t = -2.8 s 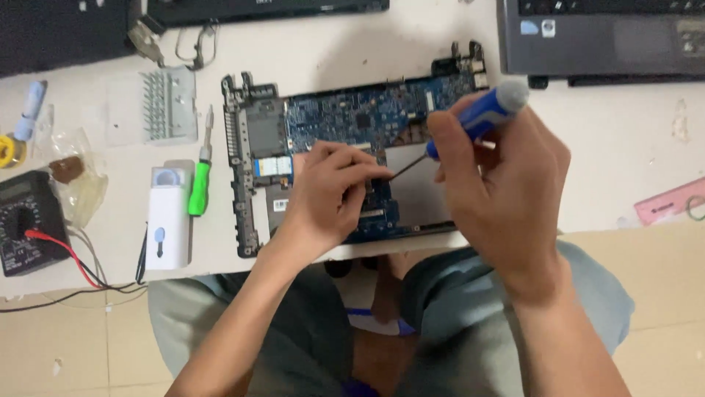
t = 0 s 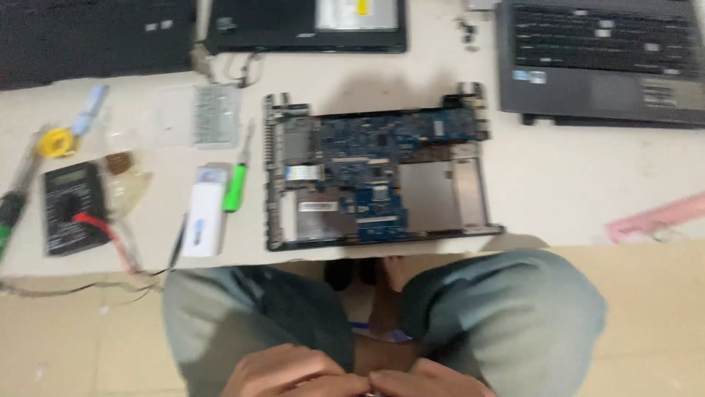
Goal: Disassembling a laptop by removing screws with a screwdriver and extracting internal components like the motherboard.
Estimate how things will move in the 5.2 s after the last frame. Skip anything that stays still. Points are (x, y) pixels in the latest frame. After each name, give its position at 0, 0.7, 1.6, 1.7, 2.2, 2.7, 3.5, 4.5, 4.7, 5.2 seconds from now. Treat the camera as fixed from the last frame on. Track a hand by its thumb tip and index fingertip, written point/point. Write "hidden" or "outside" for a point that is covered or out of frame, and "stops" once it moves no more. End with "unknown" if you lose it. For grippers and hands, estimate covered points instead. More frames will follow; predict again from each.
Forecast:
blue screwdriver with grey cap: hidden (405, 386) (440, 244) (447, 245) (453, 234) (443, 257) (399, 263) (389, 267) (387, 283) (450, 255)
left hand: (342, 385)/(357, 394) (337, 369)/(362, 362) (392, 224)/(409, 244) (394, 222)/(413, 239) (380, 215)/(384, 226) (371, 232)/(407, 254) (324, 161)/(347, 168) (306, 174)/(327, 172) (309, 188)/(328, 194) (347, 181)/(369, 182)
right hand: outside/(377, 375) (397, 396)/(389, 366) (416, 250)/(413, 240) (419, 250)/(414, 236) (436, 242)/(429, 222) (433, 254)/(422, 252) (390, 271)/(377, 256) (384, 273)/(367, 256) (387, 277)/(359, 271) (468, 237)/(460, 214)

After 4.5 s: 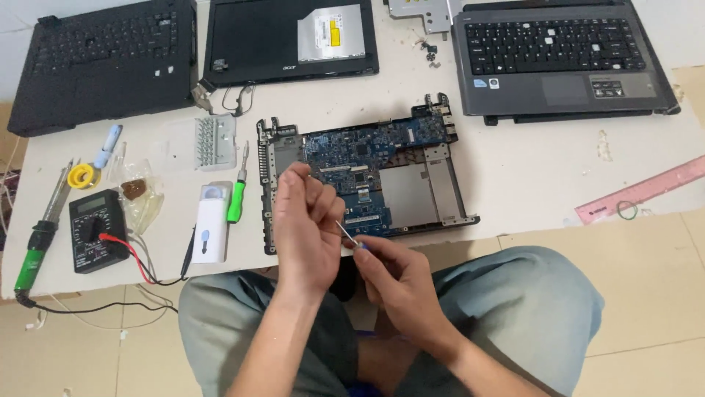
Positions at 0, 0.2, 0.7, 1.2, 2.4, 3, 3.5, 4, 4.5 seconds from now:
blue screwdriver with grey cap: (366, 250) (363, 263) (418, 237) (599, 129) (447, 245) (395, 322) (434, 145) (405, 130) (405, 128)
left hand: (288, 173)/(306, 170) (290, 183)/(306, 187) (321, 175)/(340, 175) (527, 171)/(526, 173) (386, 167)/(404, 166) (330, 218)/(349, 218) (386, 193)/(390, 191) (385, 185)/(390, 184) (384, 185)/(390, 183)
right hand: (362, 257)/(349, 245) (366, 261)/(342, 258) (431, 218)/(425, 200) (701, 33)/(634, 108) (490, 263)/(463, 245) (394, 326)/(384, 317) (425, 118)/(440, 136) (384, 113)/(407, 124) (383, 113)/(406, 127)

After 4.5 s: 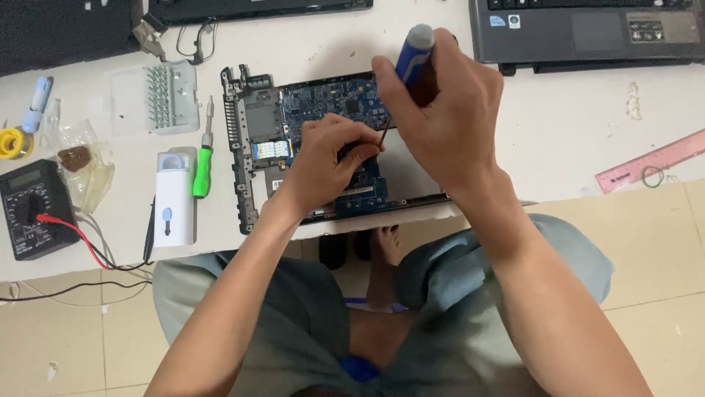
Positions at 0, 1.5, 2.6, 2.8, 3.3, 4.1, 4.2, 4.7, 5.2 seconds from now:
blue screwdriver with grey cap: (404, 79) (396, 93) (389, 97) (389, 101) (393, 105) (396, 100) (389, 99) (407, 83) (408, 98)
left hand: (376, 150)/(383, 147) (376, 152)/(383, 149) (376, 154)/(385, 145) (378, 155)/(387, 147) (395, 127)/(402, 79) (396, 149)/(403, 107) (388, 143)/(399, 114) (368, 159)/(377, 152) (370, 155)/(368, 144)
right hand: (375, 58)/(406, 77) (363, 82)/(397, 85) (370, 101)/(374, 55) (392, 70)/(404, 15) (391, 71)/(406, 25) (387, 75)/(401, 28) (399, 73)/(392, 30) (387, 88)/(402, 28) (398, 89)/(422, 35)

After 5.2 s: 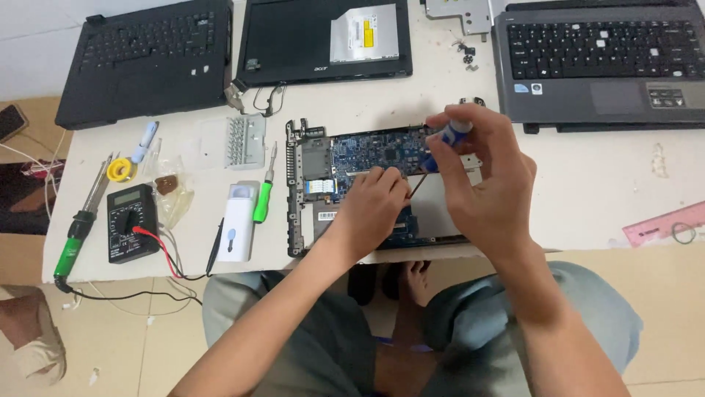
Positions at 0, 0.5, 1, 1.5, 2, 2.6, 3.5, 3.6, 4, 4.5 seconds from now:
blue screwdriver with grey cap: (437, 154) (521, 139) (530, 131) (493, 115) (482, 80) (428, 88) (414, 113) (418, 112) (419, 116) (425, 120)
tiny black screw: (409, 196) (403, 185) (203, 138) (208, 142) (214, 147) stops
left hand: (404, 199)/(402, 190) (387, 189)/(385, 204) (199, 142)/(197, 139) (377, 181)/(387, 172) (368, 148)/(377, 138) (389, 162)/(396, 164) (388, 162)/(395, 151) (384, 155)/(394, 139) (403, 143)/(421, 110) (435, 151)/(433, 104)
right hand: (430, 147)/(449, 111) (547, 104)/(591, 82) (562, 101)/(611, 71) (496, 94)/(535, 58) (477, 52)/(507, 13) (414, 71)/(437, 27) (399, 86)/(413, 69) (405, 85)/(418, 70) (422, 96)/(417, 69) (429, 98)/(433, 51)

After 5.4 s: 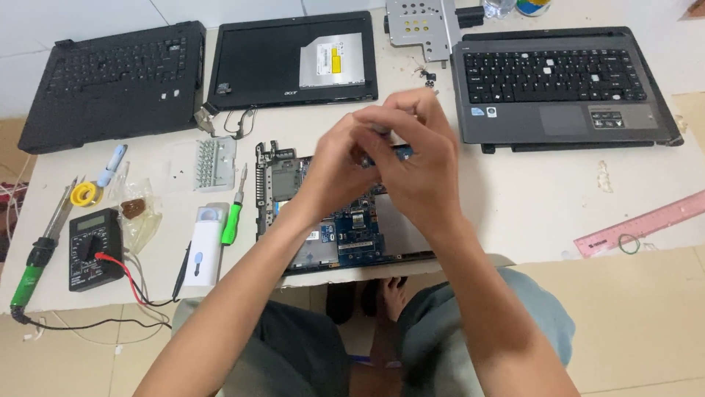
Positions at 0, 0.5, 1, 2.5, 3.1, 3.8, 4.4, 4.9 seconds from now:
blue screwdriver with grey cap: (380, 149) (385, 148) (380, 142) (422, 116) (403, 116) (345, 157) (341, 155) (369, 125)
tiny black screw: hidden hidden hidden (217, 142) (203, 152) (184, 164) stops
left hand: (389, 167)/(389, 134) (397, 173)/(396, 138) (390, 177)/(388, 140) (217, 151)/(216, 153) (210, 194)/(222, 177) (312, 268)/(297, 220) (311, 262)/(292, 219) (285, 217)/(285, 198)
right hand: (355, 136)/(357, 115) (368, 131)/(373, 101) (373, 126)/(380, 87) (426, 106)/(469, 62) (414, 104)/(456, 54) (337, 162)/(353, 110) (334, 156)/(351, 109) (372, 121)/(382, 82)

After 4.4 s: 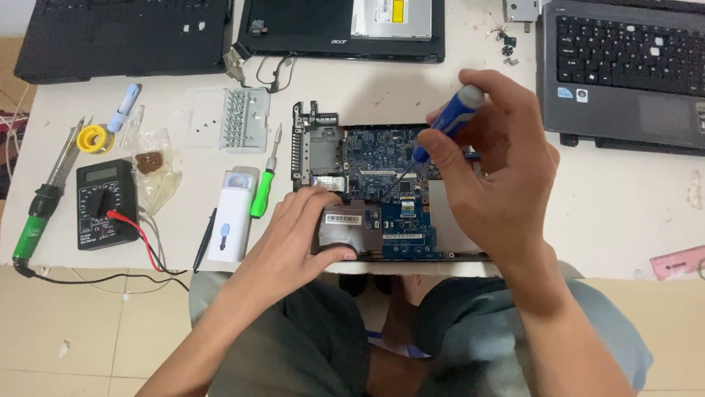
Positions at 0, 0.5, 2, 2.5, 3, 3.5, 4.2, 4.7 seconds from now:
blue screwdriver with grey cap: (432, 139) (477, 103) (369, 89) (369, 87) (345, 98) (353, 96) (345, 86) (347, 89)
left hand: (355, 255)/(336, 201) (327, 199)/(327, 175) (331, 157)/(340, 143) (333, 156)/(340, 140) (333, 157)/(344, 138) (332, 157)/(344, 139) (330, 157)/(333, 120) (340, 115)/(346, 63)
right hand: (418, 138)/(463, 79) (474, 97)/(524, 43) (359, 82)/(384, 32) (356, 81)/(379, 29) (334, 109)/(334, 56) (342, 102)/(349, 50) (320, 50)/(325, 28) (343, 62)/(338, 41)

